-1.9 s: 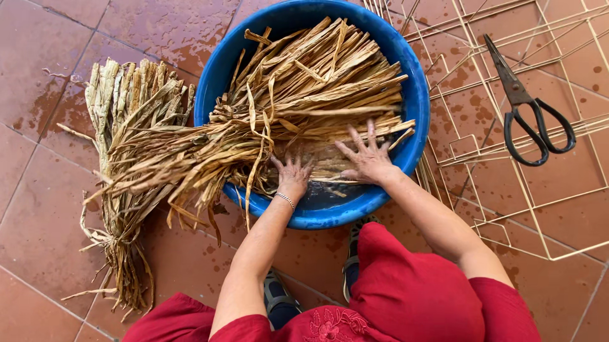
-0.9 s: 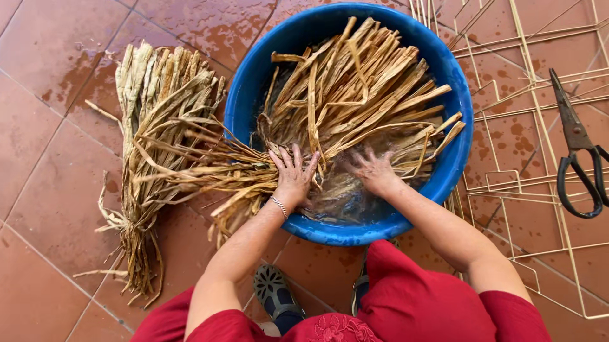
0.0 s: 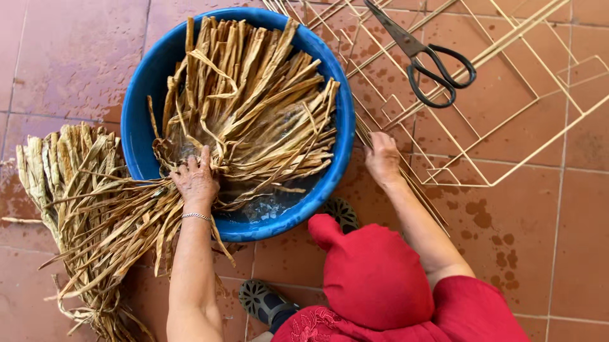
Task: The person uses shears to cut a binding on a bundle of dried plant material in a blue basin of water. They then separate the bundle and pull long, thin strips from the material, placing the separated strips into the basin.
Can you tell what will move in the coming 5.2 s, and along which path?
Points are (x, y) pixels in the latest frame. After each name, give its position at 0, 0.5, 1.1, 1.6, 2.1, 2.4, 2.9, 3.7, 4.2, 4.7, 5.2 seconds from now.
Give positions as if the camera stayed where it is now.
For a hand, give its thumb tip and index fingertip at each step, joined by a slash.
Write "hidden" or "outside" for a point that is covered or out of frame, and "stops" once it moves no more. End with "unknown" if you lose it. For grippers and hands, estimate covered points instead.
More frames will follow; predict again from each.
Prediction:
golden-brown bundle of dried stalks: (224, 152) (220, 150) (228, 142) (183, 118) stops
bunch of long thin pale strips: (362, 128) (355, 128) (329, 47) (280, 23) (199, 103) (193, 108) (106, 86) (295, 45) (17, 147) (74, 272) (74, 268)
left hand: (214, 182)/(207, 145) (233, 195)/(215, 158) (242, 190)/(227, 160) (281, 134)/(265, 113) (203, 79)/(205, 80) (192, 101)/(201, 96) (62, 57)/(74, 56) (325, 64)/(320, 67) outside/(7, 154) outside/(10, 297) (27, 277)/(38, 275)
right hand: (367, 144)/(370, 130) (362, 149)/(371, 141) (380, 134)/(378, 131) (366, 143)/(366, 136) (349, 168)/(343, 147) (347, 156)/(337, 140) (315, 152)/(309, 152) (345, 146)/(348, 140) (295, 142)/(294, 127) (267, 136)/(262, 127) (271, 132)/(269, 131)

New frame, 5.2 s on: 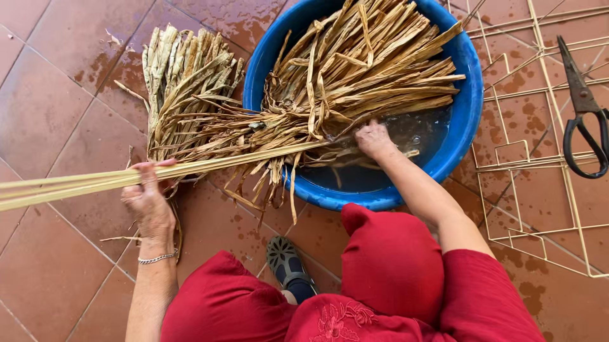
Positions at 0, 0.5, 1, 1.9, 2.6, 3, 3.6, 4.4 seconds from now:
bunch of long thin pale strips: (167, 172) (151, 188) (207, 181) (208, 189) (197, 177) (247, 202) (255, 190) (237, 195)
left hand: (140, 163)/(146, 165) (4, 235)/(26, 229) (78, 228)/(105, 221) (120, 198)/(146, 195) (110, 232)/(124, 225) (231, 203)/(239, 200) (247, 191)/(254, 186) (204, 211)/(216, 203)
right hand: (358, 136)/(356, 134) (354, 97)/(359, 101) (377, 85)/(365, 69) (337, 153)/(331, 126) (374, 44)/(356, 19) (336, 156)/(330, 122) (345, 141)/(338, 119) (354, 99)/(341, 78)

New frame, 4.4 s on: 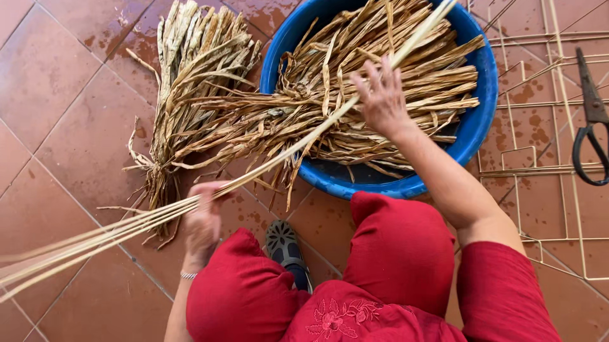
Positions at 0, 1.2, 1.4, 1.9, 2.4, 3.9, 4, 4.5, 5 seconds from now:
bunch of long thin pale strips: (243, 181) (232, 172) (244, 189) (275, 181) (242, 183) (200, 198) (201, 196) (195, 187) (204, 147)
left hand: (210, 193)/(221, 186) (192, 170)/(208, 169) (214, 192)/(228, 196) (304, 168)/(300, 174) (200, 188)/(219, 192) (17, 250)/(36, 238) (15, 244)/(33, 232) outside/(17, 239) (40, 247)/(50, 239)
right hand: (366, 99)/(356, 77) (350, 119)/(344, 111) (353, 133)/(348, 116) (351, 155)/(344, 132) (352, 135)/(341, 108) (341, 143)/(338, 129) (344, 148)/(337, 128) (344, 125)/(338, 116) (331, 48)/(332, 45)

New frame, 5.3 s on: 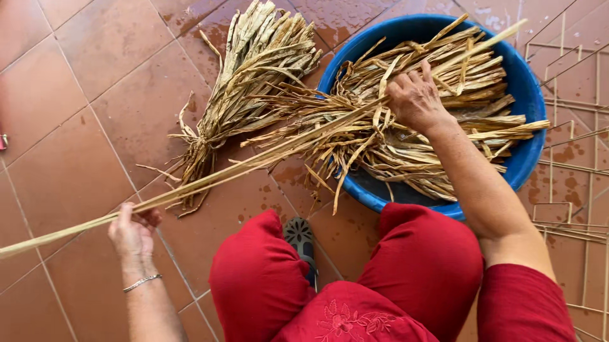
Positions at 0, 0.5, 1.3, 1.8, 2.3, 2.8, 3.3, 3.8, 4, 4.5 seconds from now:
pale tied bundle of dried stalks: (240, 85) (240, 85) (249, 99) outside outside (353, 101) (347, 110) (356, 115) (354, 137) (353, 130)
bunch of long thin pale strips: (252, 163) (282, 197) (297, 205) (288, 211) (303, 212) (311, 213) (316, 223) (315, 225) (325, 227) (340, 233)
left hand: (127, 206)/(135, 207) (203, 171)/(179, 156) (241, 161)/(214, 147) outside outside (278, 142)/(294, 102) (333, 33)/(315, 63) (419, 140)/(418, 82) (409, 179)/(429, 133) (394, 139)/(412, 119)
right hand: (388, 98)/(390, 91) (378, 150)/(380, 144) (380, 188)/(385, 177) (374, 212)/(380, 206) (367, 218)/(374, 210) (365, 219)/(371, 211) (366, 229)/(374, 221) (363, 231)/(370, 224) (364, 236)/(372, 228) (369, 240)/(376, 232)

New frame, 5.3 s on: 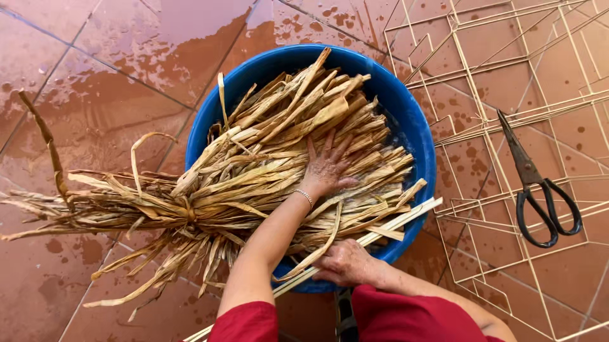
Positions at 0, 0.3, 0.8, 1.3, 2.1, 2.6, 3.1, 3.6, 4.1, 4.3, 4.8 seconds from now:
pale tied bundle of dried stalks: (252, 176) (260, 167) (263, 158) (270, 162) (291, 136) (302, 138) (297, 126) (294, 122) (286, 129) (287, 139) (282, 132)
bunch of long thin pale strips: (295, 281) (306, 271) (257, 280) (237, 286) (231, 280) (238, 282) (233, 275) (235, 271) (225, 271) (240, 268) (277, 233)
left hand: (355, 184)/(359, 153) (342, 148)/(339, 135) (242, 193)/(231, 124) (241, 191)/(256, 163) (247, 165)/(257, 141) (287, 178)/(284, 169) (271, 189)/(276, 156) (254, 163)/(258, 148) (247, 185)/(242, 145) (326, 224)/(321, 166) (291, 172)/(308, 152)
right hand: (317, 277)/(316, 263) (316, 276)/(316, 261) (317, 255)/(323, 244) (313, 250)/(314, 239) (311, 241)/(311, 230) (318, 249)/(319, 238) (321, 242)/(321, 230) (319, 238)/(321, 229) (316, 239)/(320, 230) (319, 243)/(320, 232) (327, 208)/(335, 200)

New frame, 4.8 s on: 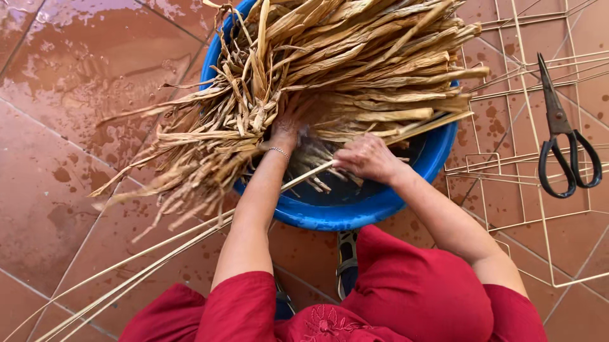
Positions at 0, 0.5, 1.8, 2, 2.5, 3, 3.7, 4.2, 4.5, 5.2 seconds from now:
bunch of long thin pale strips: (284, 188) (216, 193) (179, 147) (183, 136) (186, 132) (212, 125) (178, 125) (81, 114) (64, 63) (194, 174)
left hand: (299, 131)/(318, 112) (305, 157)/(304, 146) (197, 162)/(175, 156) (178, 143)/(178, 144) (184, 140)/(179, 124) (214, 138)/(214, 110) (142, 180)/(137, 169) (69, 132)/(63, 117) (64, 90)/(26, 56) (188, 187)/(185, 183)
right hand: (336, 167)/(344, 160) (331, 145)/(330, 143) (331, 29)/(333, 30) (325, 62)/(312, 26) (353, 89)/(359, 83) (282, 30)/(265, 30) outside outside outside (368, 57)/(364, 33)

